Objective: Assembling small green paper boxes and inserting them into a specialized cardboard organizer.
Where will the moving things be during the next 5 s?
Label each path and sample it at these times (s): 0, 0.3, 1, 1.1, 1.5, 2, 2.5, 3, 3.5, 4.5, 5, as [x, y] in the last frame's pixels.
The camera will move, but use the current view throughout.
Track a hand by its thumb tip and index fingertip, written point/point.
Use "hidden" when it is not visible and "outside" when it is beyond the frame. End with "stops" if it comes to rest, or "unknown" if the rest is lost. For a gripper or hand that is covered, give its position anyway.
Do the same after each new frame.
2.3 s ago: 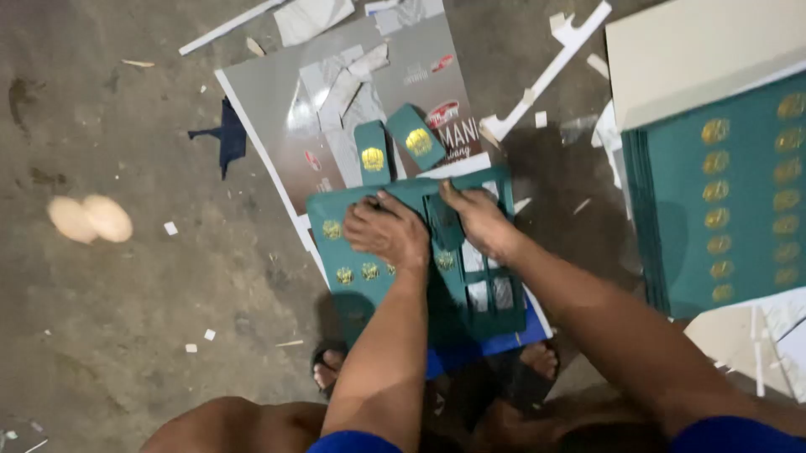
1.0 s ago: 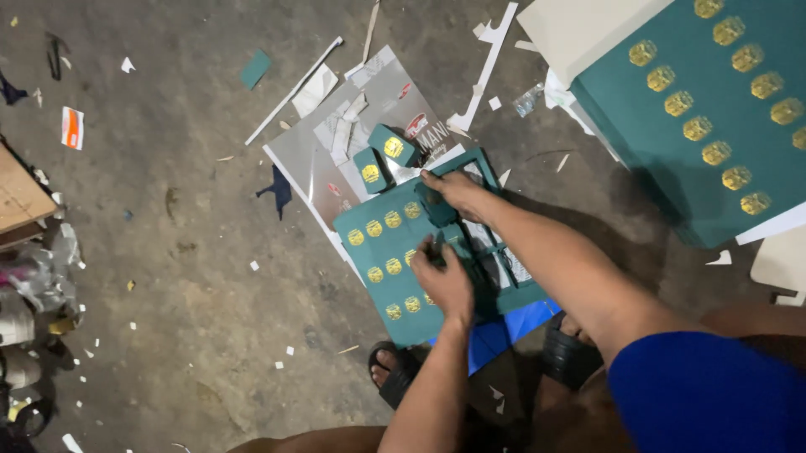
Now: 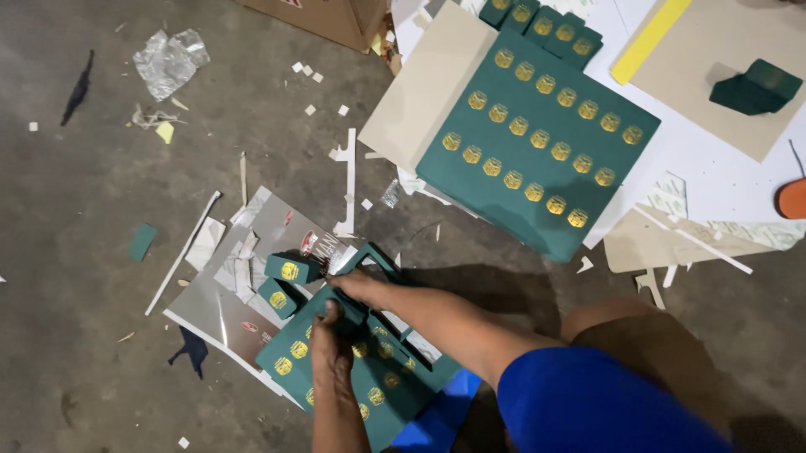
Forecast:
small stack of green cards with gold logo: [343, 310] [344, 313] [334, 303] [332, 301] [323, 292] [280, 358] [288, 356] [308, 277] [304, 331] [301, 377] [289, 374]
left hand: [330, 300]/[334, 301] [324, 310]/[336, 304] [322, 295]/[344, 283] [323, 291]/[339, 278] [314, 280]/[325, 261] [248, 338]/[271, 295] [219, 348]/[267, 314] [227, 385]/[178, 322] [328, 340]/[247, 307] [256, 347]/[307, 296] [244, 353]/[284, 293]
right hand: [327, 278]/[328, 286] [325, 277]/[332, 290] [320, 310]/[350, 273] [318, 315]/[339, 275] [333, 327]/[308, 288] [316, 379]/[227, 342] [306, 371]/[222, 328] [313, 290]/[291, 217] [326, 346]/[286, 235] [319, 411]/[297, 369] [316, 415]/[291, 379]

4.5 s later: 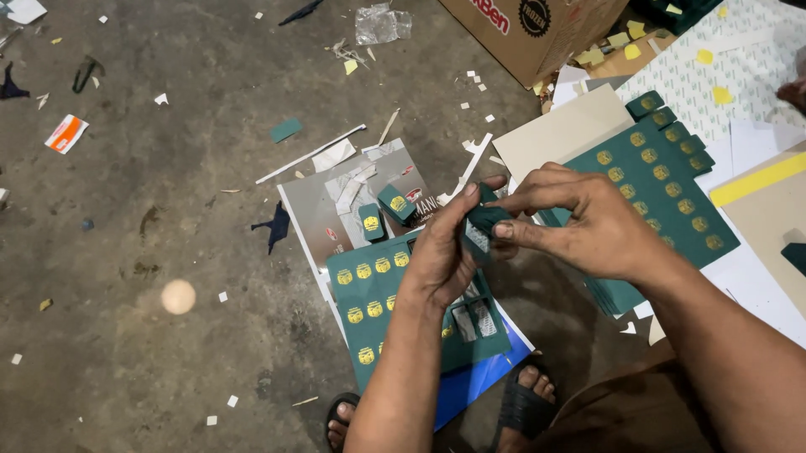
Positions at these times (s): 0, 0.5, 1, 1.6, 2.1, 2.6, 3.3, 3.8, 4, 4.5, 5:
small stack of green cards with gold logo: [482, 224] [477, 217] [456, 208] [437, 215] [441, 225] [451, 225] [446, 224] [440, 216] [442, 222] [445, 224] [447, 230]
left hand: [467, 189]/[499, 183] [453, 191]/[484, 175] [461, 219]/[444, 181] [413, 188]/[430, 194] [421, 193]/[436, 204] [417, 197]/[450, 215] [417, 201]/[452, 215] [408, 198]/[440, 218] [410, 201]/[450, 215] [410, 205]/[445, 215] [416, 205]/[446, 217]
right hand: [503, 240]/[496, 211] [503, 240]/[491, 213] [501, 207]/[471, 210] [463, 248]/[472, 217] [471, 251]/[465, 216] [483, 254]/[472, 216] [483, 249]/[469, 216] [480, 248]/[468, 219] [479, 247]/[467, 218] [479, 244]/[472, 219] [480, 227]/[476, 220]

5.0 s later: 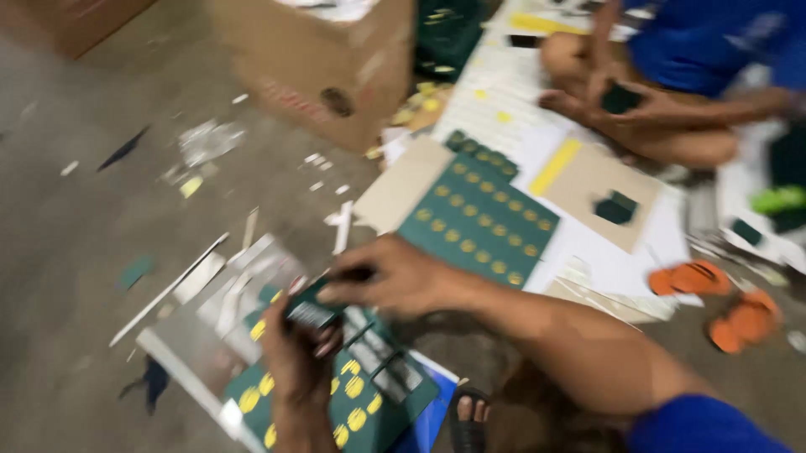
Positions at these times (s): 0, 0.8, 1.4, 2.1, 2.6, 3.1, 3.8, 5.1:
small stack of green cards with gold logo: [312, 307] [356, 301] [359, 310] [356, 312] [356, 312] [355, 311] [366, 284] [329, 262]
left hand: [280, 293]/[314, 293] [316, 281]/[353, 280] [322, 285]/[352, 278] [320, 287]/[350, 286] [321, 286]/[355, 284] [323, 286]/[353, 284] [336, 275]/[323, 265] [324, 276]/[314, 279]
right hand: [329, 296]/[332, 289] [391, 256]/[392, 262] [399, 256]/[400, 264] [394, 258]/[386, 269] [393, 257]/[384, 268] [394, 257]/[381, 266] [379, 295]/[376, 274] [347, 301]/[348, 261]

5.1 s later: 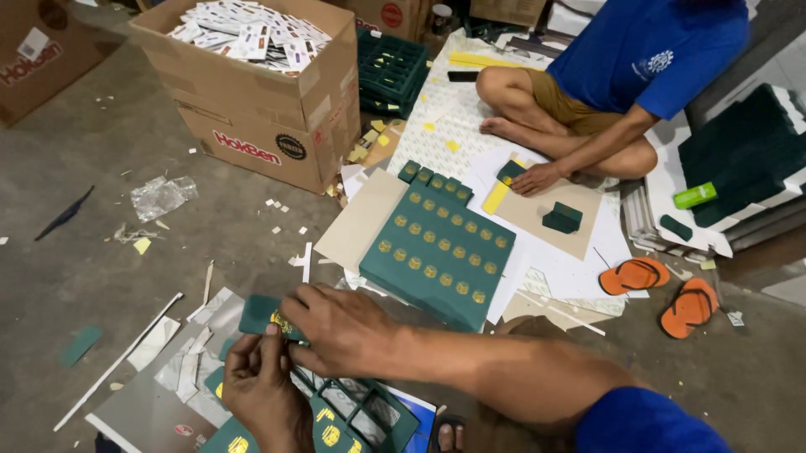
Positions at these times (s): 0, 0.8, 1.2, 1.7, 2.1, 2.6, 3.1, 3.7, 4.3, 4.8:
small stack of green cards with gold logo: [271, 318] [270, 322] [264, 327] [188, 400] [208, 395] [206, 396] [198, 399] [210, 404] stops
left hand: [270, 333]/[261, 337] [272, 335]/[262, 335] [257, 341]/[247, 338] [184, 401]/[175, 405] [204, 394]/[193, 397] [204, 398]/[192, 403] [232, 397]/[181, 414] [223, 419]/[163, 439] outside/[303, 450] outside/[316, 449]
right hand: [293, 355]/[289, 315] [295, 355]/[295, 320] [304, 370]/[294, 311] [349, 346]/[338, 303] [347, 339]/[333, 298] [352, 342]/[336, 301] [352, 344]/[338, 301] [338, 344]/[327, 312] [345, 426]/[343, 411] [336, 429]/[329, 417]

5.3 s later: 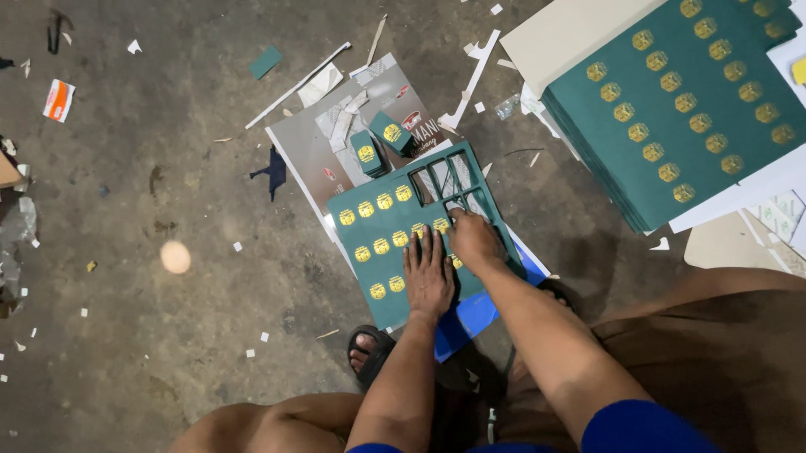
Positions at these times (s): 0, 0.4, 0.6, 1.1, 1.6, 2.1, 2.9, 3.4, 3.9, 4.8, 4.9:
left hand: [448, 259]/[435, 231] [449, 259]/[434, 231] [451, 261]/[437, 233] [419, 224]/[373, 222] [434, 219]/[367, 221] [435, 224]/[371, 224] [434, 230]/[370, 227] [438, 225]/[375, 223] [436, 224]/[375, 221] [418, 219]/[367, 223] [418, 219]/[367, 222]
right hand: [450, 230]/[449, 215] [445, 227]/[450, 214] [443, 225]/[449, 217] [440, 227]/[451, 217] [433, 220]/[449, 219] [440, 227]/[465, 216] [435, 230]/[453, 220] [437, 227]/[458, 209] [434, 231]/[452, 210] [435, 217]/[443, 216] [436, 213]/[443, 217]

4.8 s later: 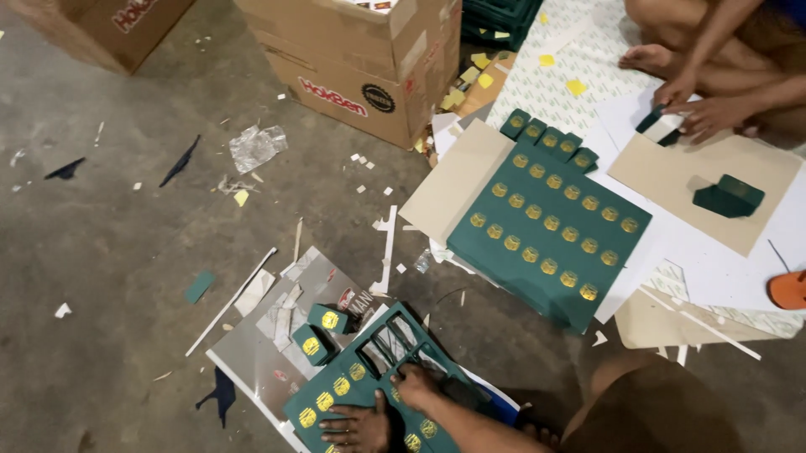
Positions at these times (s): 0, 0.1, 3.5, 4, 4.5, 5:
small stack of green cards with gold logo: hidden hidden hidden [398, 358] [409, 305] [373, 350]
left hand: [375, 384]/[325, 408] [376, 384]/[326, 406] [353, 393]/[365, 386] [381, 345]/[389, 342] [407, 327]/[387, 292] [342, 317]/[357, 299]

